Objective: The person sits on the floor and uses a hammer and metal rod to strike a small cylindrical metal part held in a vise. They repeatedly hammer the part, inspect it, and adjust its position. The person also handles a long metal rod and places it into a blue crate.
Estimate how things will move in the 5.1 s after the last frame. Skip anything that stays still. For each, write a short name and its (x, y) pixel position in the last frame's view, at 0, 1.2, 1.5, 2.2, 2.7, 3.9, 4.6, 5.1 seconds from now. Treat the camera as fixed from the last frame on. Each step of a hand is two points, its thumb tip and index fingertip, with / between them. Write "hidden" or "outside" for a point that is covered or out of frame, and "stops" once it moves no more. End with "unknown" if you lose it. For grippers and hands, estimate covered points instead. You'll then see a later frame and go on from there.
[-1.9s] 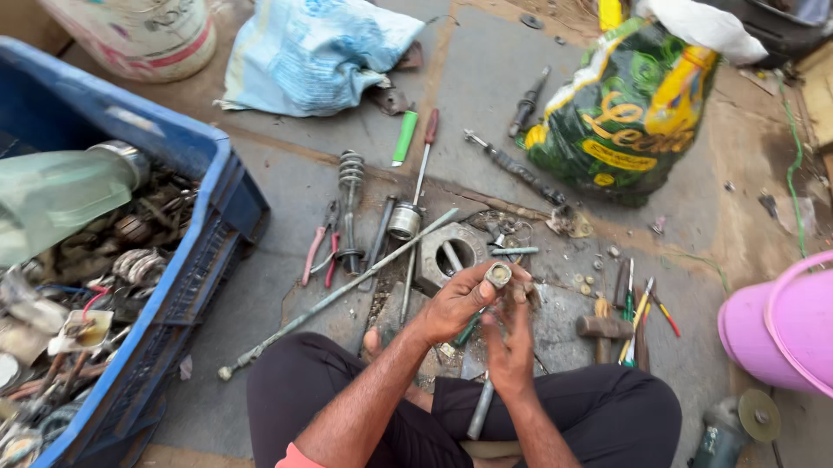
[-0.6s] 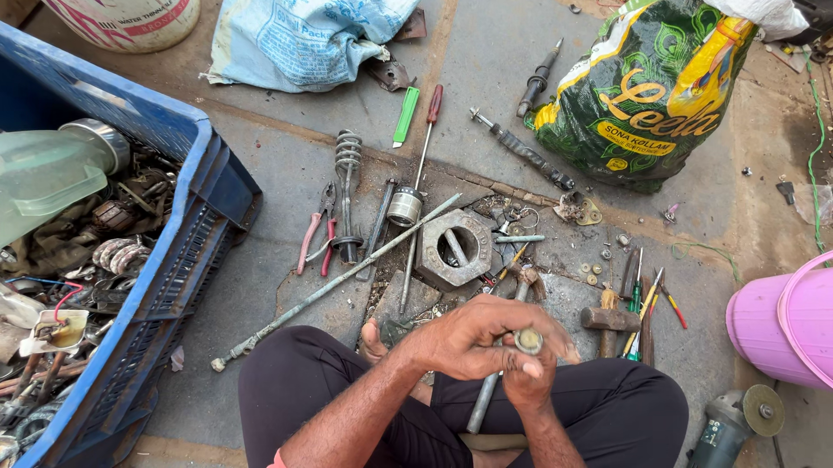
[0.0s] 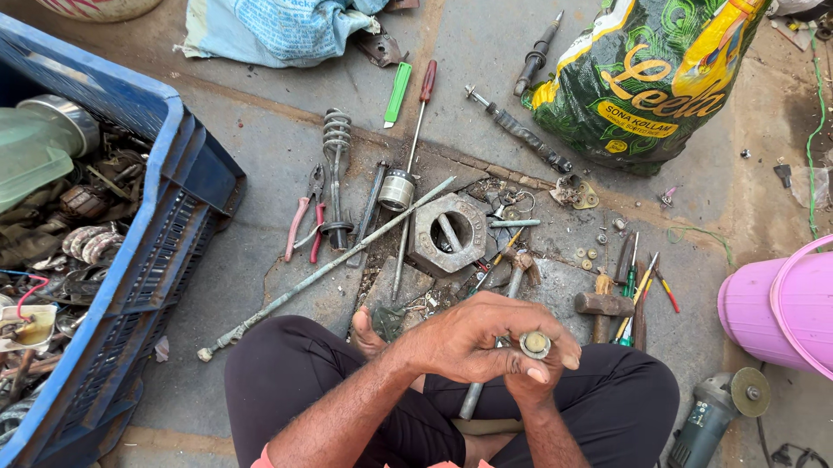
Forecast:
small cylindrical metal part with thin stem: (535, 344) (556, 364) (560, 359) (549, 346) (547, 332) (457, 229) (418, 231) (417, 230)
small sledgehammer with wooden handle: (603, 308) (603, 308) (603, 308) (603, 308) (603, 308) (603, 308) (603, 306) (606, 290)
left hand: (545, 380)/(560, 355) (554, 391)/(579, 361) (564, 391)/(586, 352) (562, 383)/(581, 342) (560, 370)/(573, 331) (455, 240)/(456, 221) (418, 241)/(409, 239) (421, 237)/(408, 232)
right hand: (506, 338)/(517, 325) (524, 340)/(517, 321) (533, 345)/(523, 324) (536, 338)/(524, 315) (538, 341)/(525, 314) (564, 279)/(566, 271) (585, 322)/(612, 313) (601, 317)/(624, 317)

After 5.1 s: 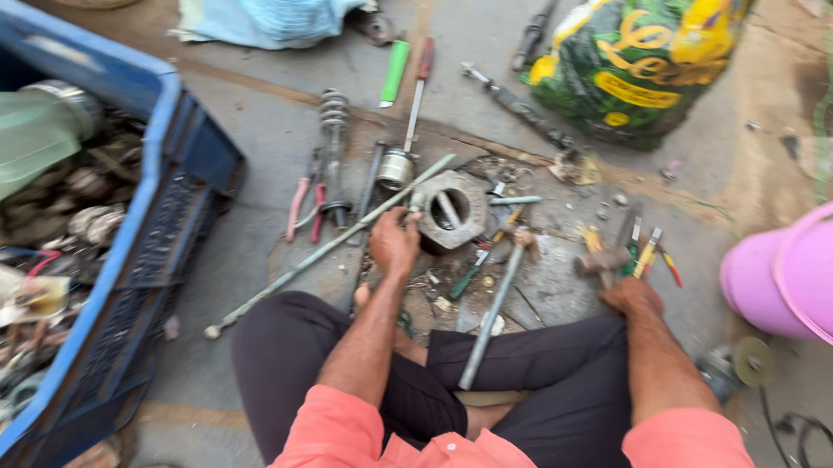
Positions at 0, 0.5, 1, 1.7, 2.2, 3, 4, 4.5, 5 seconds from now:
small cylindrical metal part with thin stem: (414, 208) (414, 209) (417, 207) (418, 207) (419, 206) (422, 205) (419, 207) (479, 209) (483, 206)
claw hammer with grey metal handle: (497, 304) (497, 304) (510, 305) (492, 238) (489, 232) (480, 239) (487, 264) (488, 283) (488, 291)
left hand: (418, 215)/(405, 211) (415, 218)/(406, 213) (419, 217)/(407, 208) (417, 215)/(410, 211) (417, 215)/(408, 209) (422, 216)/(412, 210) (424, 211)/(413, 205) (474, 222)/(481, 208) (474, 223)/(488, 190)
right hand: (599, 293)/(622, 292) (546, 269)/(565, 268) (499, 286)/(500, 291) (481, 257)/(477, 260) (483, 253)/(484, 261) (474, 253)/(486, 256) (485, 271)/(488, 284) (489, 283)/(476, 297) (490, 284)/(476, 299)

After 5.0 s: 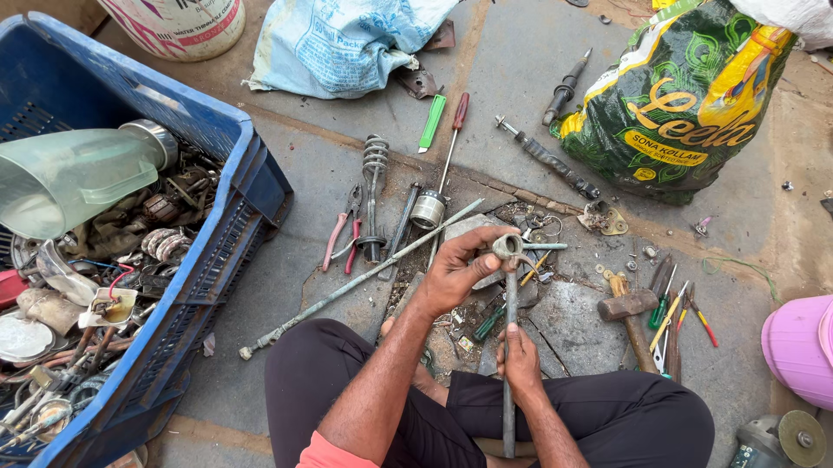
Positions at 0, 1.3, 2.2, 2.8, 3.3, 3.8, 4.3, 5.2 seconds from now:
small cylindrical metal part with thin stem: (508, 247) (539, 317) (547, 337) (546, 314) (548, 348) (563, 389) (566, 382) (462, 240)
left hand: (499, 263)/(513, 233) (551, 342)/(570, 325) (555, 361)/(561, 354) (567, 336)/(566, 320) (556, 380)/(559, 366) (563, 419)/(583, 394) (561, 406)/(592, 368) (470, 248)/(471, 229)
right hand: (513, 325)/(499, 339) (538, 330)/(535, 311) (516, 350)/(532, 337) (544, 339)/(543, 321) (548, 367)/(536, 335) (520, 352)/(513, 332) (535, 339)/(523, 316) (468, 250)/(462, 253)

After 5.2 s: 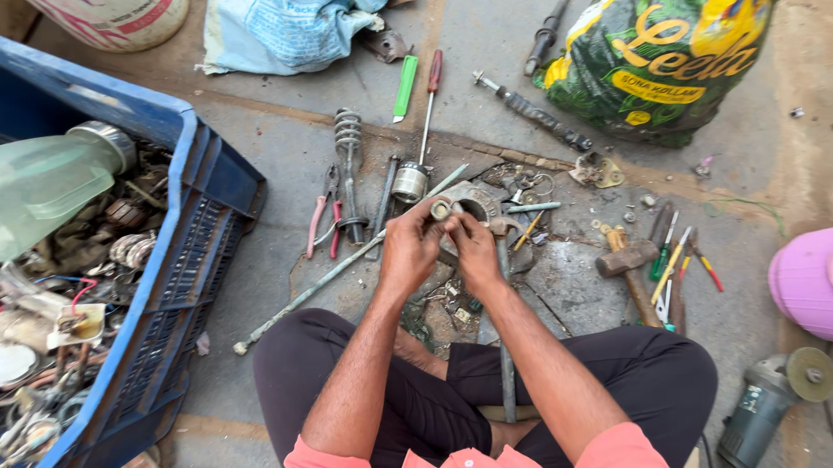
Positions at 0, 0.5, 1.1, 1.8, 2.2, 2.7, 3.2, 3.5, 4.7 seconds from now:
small cylindrical metal part with thin stem: (440, 211) (424, 201) (438, 200) (436, 196) (438, 200) (431, 187) (441, 194) (461, 205) (422, 184)
claw hammer with grey metal handle: (505, 319) (496, 308) (468, 261) (422, 257) (432, 255) (449, 238) (455, 222) (475, 238) (470, 215)
left hand: (446, 219)/(445, 199) (431, 207)/(423, 190) (450, 208)/(438, 187) (442, 202)/(433, 180) (439, 205)/(437, 178) (443, 194)/(436, 175) (445, 205)/(441, 184) (456, 208)/(454, 183) (436, 186)/(429, 175)
right hand: (449, 219)/(444, 223) (491, 291)/(502, 287) (512, 279)/(522, 232) (497, 270)/(490, 231) (501, 272)/(492, 232) (503, 276)/(509, 232) (519, 270)/(529, 230) (534, 280)/(524, 235) (523, 270)/(530, 226)

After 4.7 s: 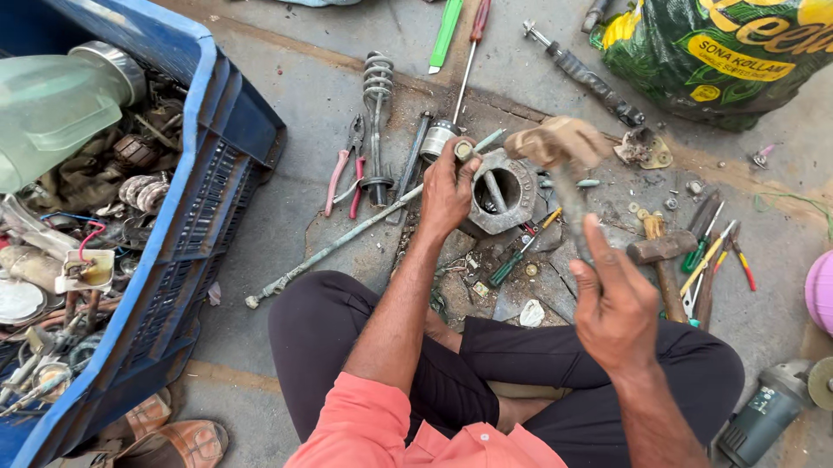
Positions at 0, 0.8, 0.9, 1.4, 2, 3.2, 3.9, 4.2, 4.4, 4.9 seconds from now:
small cylindrical metal part with thin stem: (463, 152) (478, 185) (470, 156) (475, 163) (477, 166) (481, 181) (481, 167) (482, 160) (448, 151) (456, 151)
claw hammer with grey metal handle: (575, 218) (527, 222) (558, 203) (552, 211) (551, 201) (530, 221) (553, 214) (566, 218) (566, 209) (548, 219)
left hand: (479, 157)/(472, 143) (481, 179)/(472, 151) (478, 170)/(471, 152) (489, 169)/(477, 149) (490, 169)/(482, 158) (490, 174)/(488, 146) (488, 174)/(476, 156) (474, 174)/(464, 139) (468, 149)/(463, 146) (473, 153)/(465, 148)
right hand: (572, 264)/(591, 218) (542, 258)/(534, 209) (569, 259)/(575, 214) (558, 259)/(567, 212) (555, 250)/(564, 205) (540, 260)/(539, 218) (550, 254)/(562, 213) (569, 260)/(566, 216) (572, 258)/(584, 217) (549, 262)/(559, 220)

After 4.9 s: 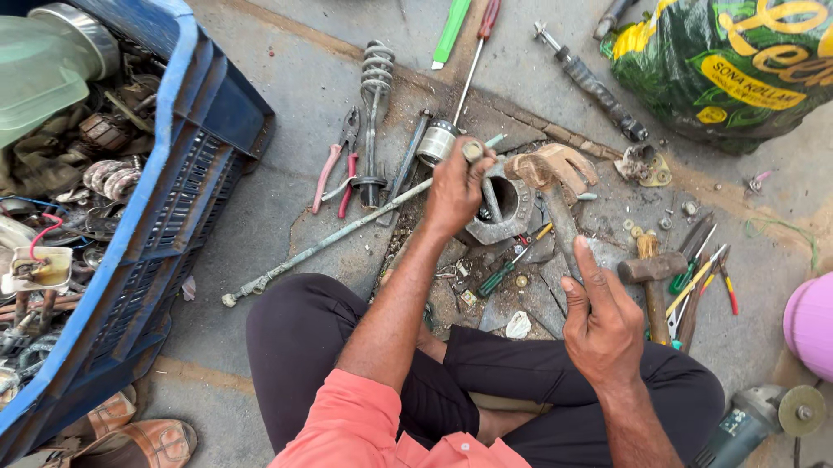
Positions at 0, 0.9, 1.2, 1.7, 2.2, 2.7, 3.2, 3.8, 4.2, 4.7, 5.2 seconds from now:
small cylindrical metal part with thin stem: (472, 152) (488, 167) (492, 163) (488, 165) (488, 160) (472, 178) (551, 281) (546, 285) (467, 174) (481, 179) (459, 185)
claw hammer with grey metal handle: (568, 237) (575, 211) (552, 220) (610, 220) (611, 235) (551, 323) (533, 326) (528, 332) (524, 335) (521, 341) (530, 338)
left hand: (491, 156)/(482, 150) (495, 166)/(476, 137) (503, 169)/(494, 138) (503, 177)/(503, 156) (506, 168)/(505, 151) (443, 153)/(489, 166) (553, 319)/(574, 275) (548, 322)/(566, 273) (465, 165)/(486, 158) (487, 191)/(481, 153) (441, 207)/(442, 206)
right hand: (564, 281)/(580, 239) (574, 263)/(581, 213) (563, 270)/(568, 226) (597, 279)/(620, 241) (605, 289)/(642, 242) (561, 302)/(542, 301) (531, 318)/(525, 323) (520, 319)/(520, 326) (521, 316)/(518, 319) (520, 320)/(517, 323) (537, 321)/(520, 320)

